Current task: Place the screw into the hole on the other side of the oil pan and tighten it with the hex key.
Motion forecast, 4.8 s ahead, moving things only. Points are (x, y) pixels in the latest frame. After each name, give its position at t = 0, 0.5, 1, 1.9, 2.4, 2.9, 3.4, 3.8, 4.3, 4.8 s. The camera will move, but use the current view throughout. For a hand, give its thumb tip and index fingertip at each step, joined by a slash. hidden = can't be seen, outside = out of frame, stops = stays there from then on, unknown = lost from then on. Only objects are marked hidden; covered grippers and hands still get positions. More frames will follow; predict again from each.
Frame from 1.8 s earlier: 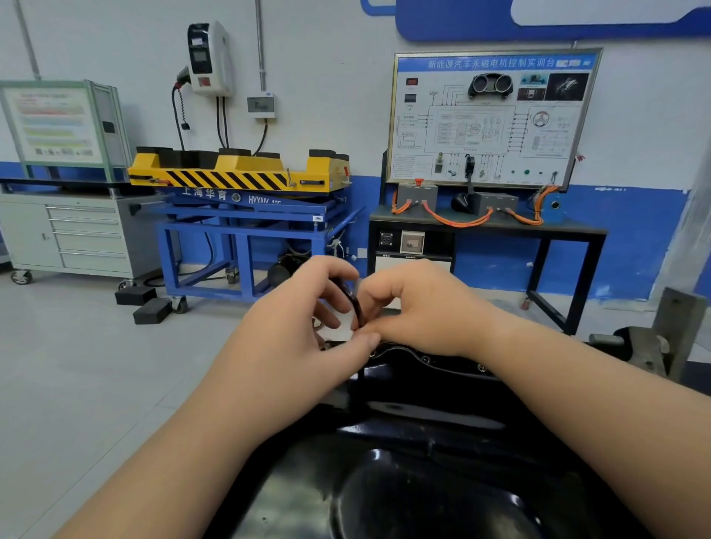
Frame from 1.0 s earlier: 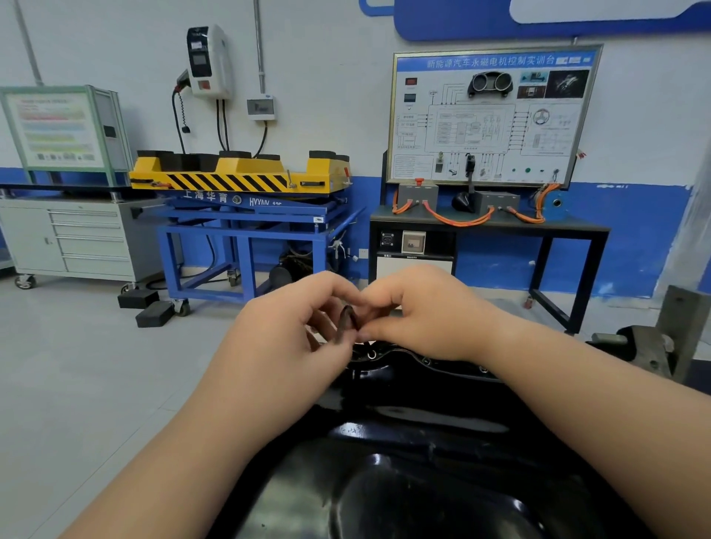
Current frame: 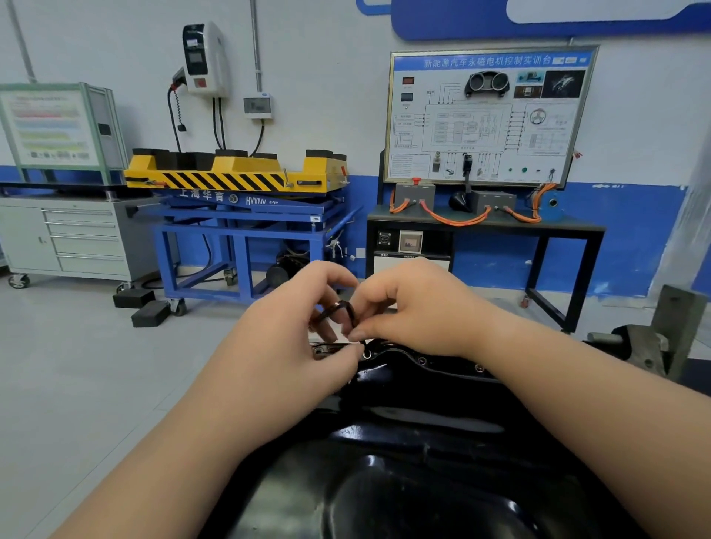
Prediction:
black L-shaped hex key: (344, 308) (352, 304) (334, 329) (343, 329) (345, 302) (356, 307) (350, 320) (346, 300) (341, 302) (341, 316)
left hand: (367, 343)/(368, 292) (361, 321)/(366, 301) (335, 331)/(379, 317) (320, 326)/(358, 335) (373, 324)/(359, 275) (353, 324)/(371, 311) (378, 341)/(374, 290) (362, 304)/(373, 287) (352, 318)/(365, 268) (340, 332)/(386, 296)
right hand: (348, 334)/(344, 330) (330, 344)/(343, 330) (345, 330)/(336, 335) (340, 334)/(342, 333) (344, 331)/(361, 337) (331, 345)/(346, 335) (353, 329)/(342, 331) (339, 346)/(360, 333) (336, 344)/(349, 333) (344, 326)/(331, 325)

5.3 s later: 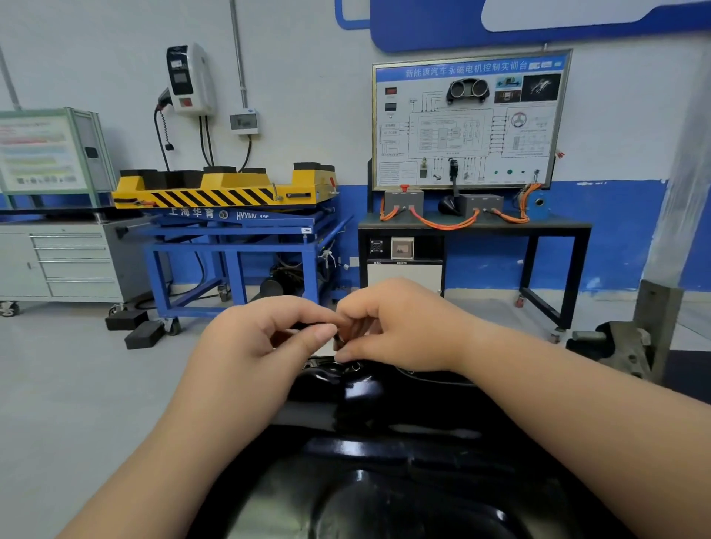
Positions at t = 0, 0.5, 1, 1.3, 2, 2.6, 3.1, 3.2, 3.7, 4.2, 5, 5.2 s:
black L-shaped hex key: (331, 332) (332, 315) (346, 350) (335, 343) (336, 314) (334, 337) (335, 312) (333, 313) (329, 321) (326, 330) (316, 318) (322, 310)
left hand: (334, 330)/(356, 328) (346, 337)/(342, 307) (316, 345)/(364, 353) (322, 341)/(366, 332) (341, 332)/(350, 311) (330, 349)/(371, 316) (344, 325)/(328, 292) (348, 334)/(336, 306) (307, 344)/(358, 340) (373, 352)/(346, 302) (345, 325)/(319, 322) (325, 330)/(324, 314)
right hand: (330, 353)/(332, 348) (325, 358)/(331, 351) (324, 353)/(333, 346) (333, 344)/(329, 358) (320, 360)/(333, 347) (331, 344)/(331, 349) (323, 356)/(350, 342) (322, 357)/(349, 342) (321, 353)/(328, 355) (334, 343)/(332, 342) (320, 354)/(351, 341) (323, 353)/(339, 344)

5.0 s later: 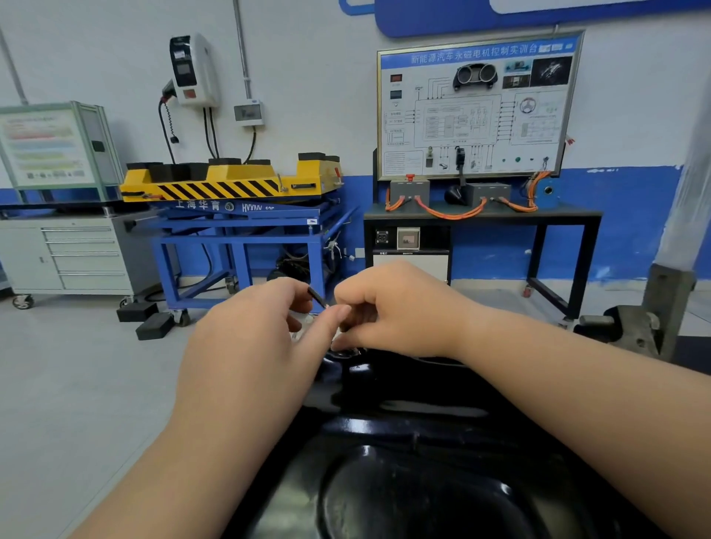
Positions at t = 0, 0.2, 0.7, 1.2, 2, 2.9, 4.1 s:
black L-shaped hex key: (322, 301) (328, 294) (353, 315) (364, 330) (365, 343) (346, 326) (345, 315)
left hand: (351, 307)/(325, 305) (331, 313)/(330, 298) (319, 331)/(355, 315) (318, 335)/(363, 325) (352, 332)/(358, 335) (329, 349)/(368, 300) (365, 361)/(340, 315)
right hand: (326, 338)/(357, 324) (330, 337)/(345, 327) (338, 319)/(336, 329) (357, 326)/(344, 345) (357, 336)/(326, 340) (321, 342)/(344, 328) (302, 326)/(361, 321)

